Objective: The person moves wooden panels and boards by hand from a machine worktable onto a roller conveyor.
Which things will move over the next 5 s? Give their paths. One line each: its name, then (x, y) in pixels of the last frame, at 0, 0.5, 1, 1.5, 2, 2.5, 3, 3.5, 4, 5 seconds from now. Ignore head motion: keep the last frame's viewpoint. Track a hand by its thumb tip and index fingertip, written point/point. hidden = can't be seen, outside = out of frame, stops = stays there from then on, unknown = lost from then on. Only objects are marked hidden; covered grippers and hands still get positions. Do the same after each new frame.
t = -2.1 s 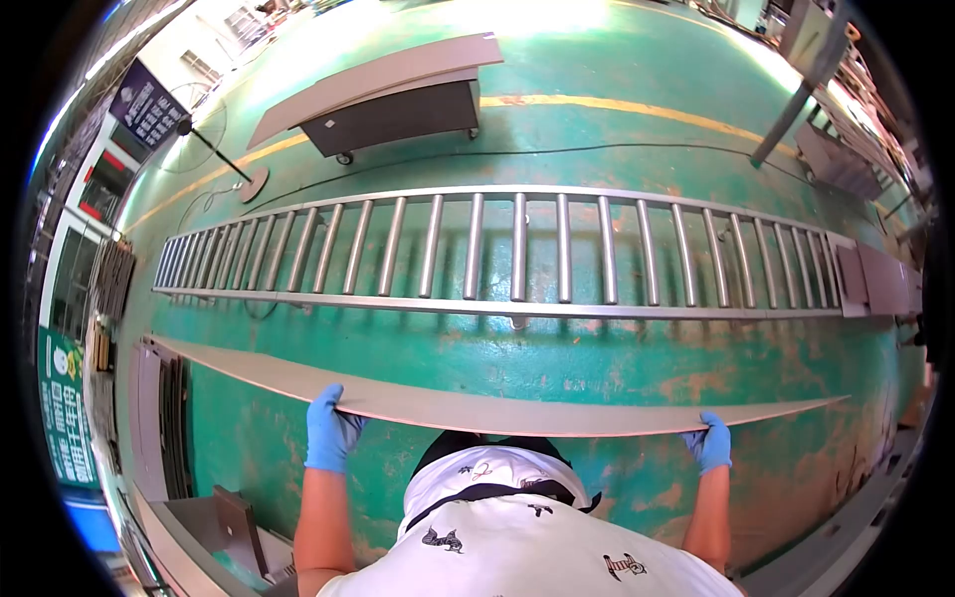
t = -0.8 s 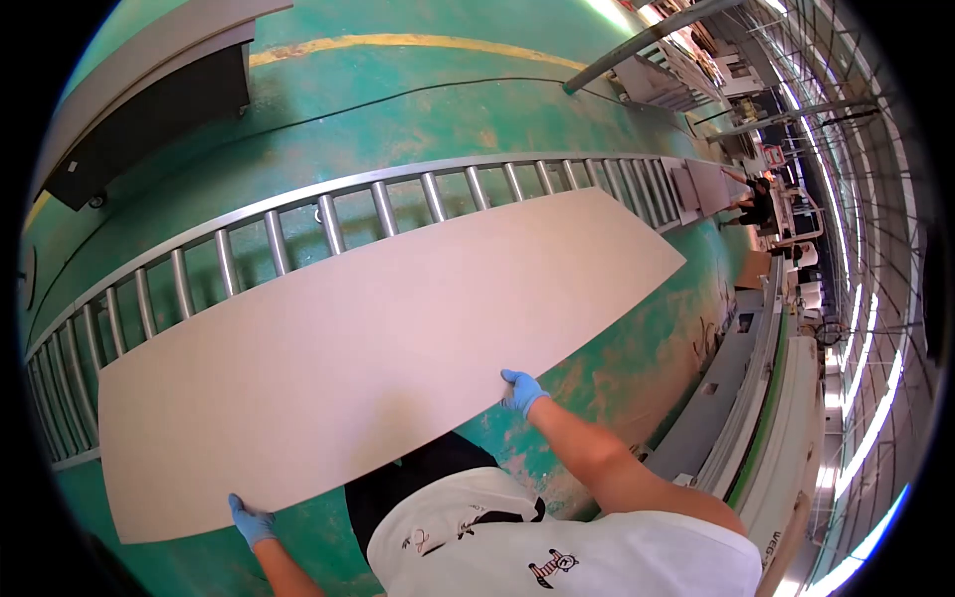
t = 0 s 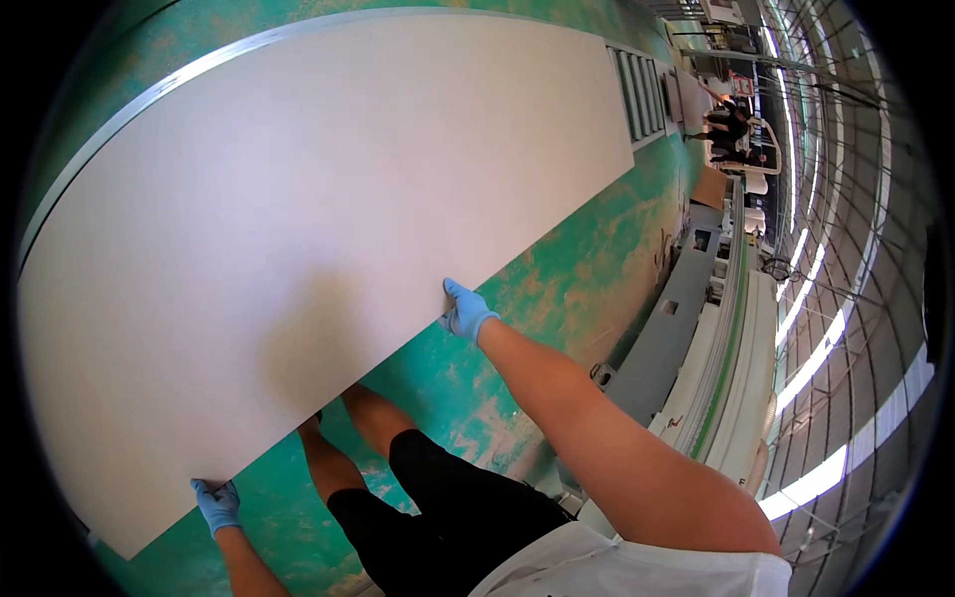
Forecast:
long beige wooden panel: (306, 209) (309, 176) (312, 169) (258, 203) (289, 226) (229, 295) stops
left hand: (192, 476)/(197, 469) (164, 447)/(179, 444) (164, 451)/(181, 447) (218, 442)/(228, 449) (234, 485)/(235, 485) (413, 585)/(402, 579) outside outside outside outside
right hand: (446, 277)/(436, 281) (422, 265)/(413, 271) (422, 266)/(416, 273) (455, 373)/(463, 368) (516, 553)/(502, 546) (566, 589)/(565, 580) outside outside stops

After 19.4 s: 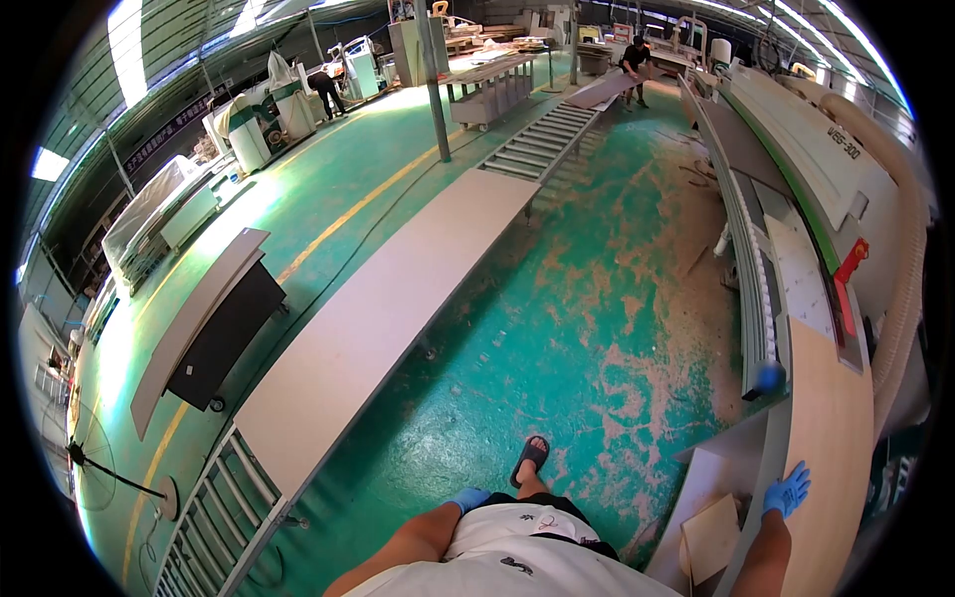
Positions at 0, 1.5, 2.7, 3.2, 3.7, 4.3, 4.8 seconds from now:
purple-gray panel with stickers: (737, 143) (737, 143) (737, 143) (737, 143) (737, 143) (737, 143) (854, 372)
left hand: (492, 494)/(487, 499) (484, 495)/(479, 499) (489, 491)/(483, 497) (476, 500)/(474, 506) (481, 506)/(480, 515) (595, 460)/(588, 463) (625, 457)/(617, 459)
right hand: (781, 484)/(805, 463) (780, 482)/(805, 462) (787, 472)/(806, 463) (799, 477)/(807, 472) (741, 495)/(731, 486) (737, 487)/(729, 470) (735, 541)/(727, 528)

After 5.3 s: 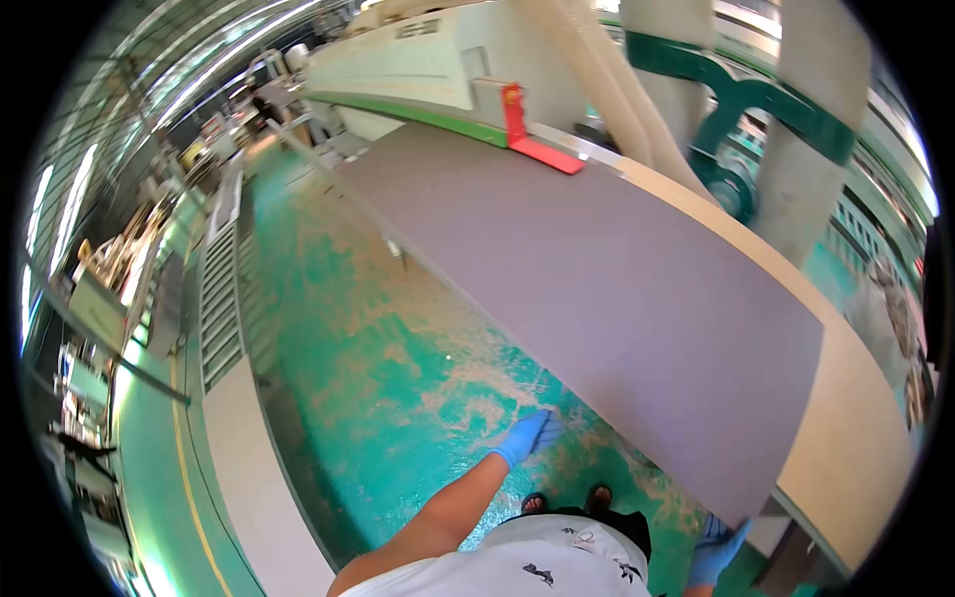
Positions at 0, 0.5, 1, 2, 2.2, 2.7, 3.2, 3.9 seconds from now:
purple-gray panel with stickers: (575, 261) (437, 320) (438, 340) (581, 380) (598, 392) (650, 376) (675, 357) (786, 351)
left hand: (545, 411)/(556, 415) (544, 396)/(566, 395) (544, 390)/(566, 390) (588, 391)/(605, 391) (591, 383)/(607, 382) (573, 411)/(589, 404) (563, 450)/(576, 444) (627, 505)/(650, 488)
right hand: (749, 520)/(739, 502) (703, 487)/(690, 472) (694, 477)/(677, 464) (713, 485)/(698, 471) (721, 487)/(708, 473) (721, 516)/(714, 504) (788, 451)/(780, 448) (807, 328)/(811, 336)

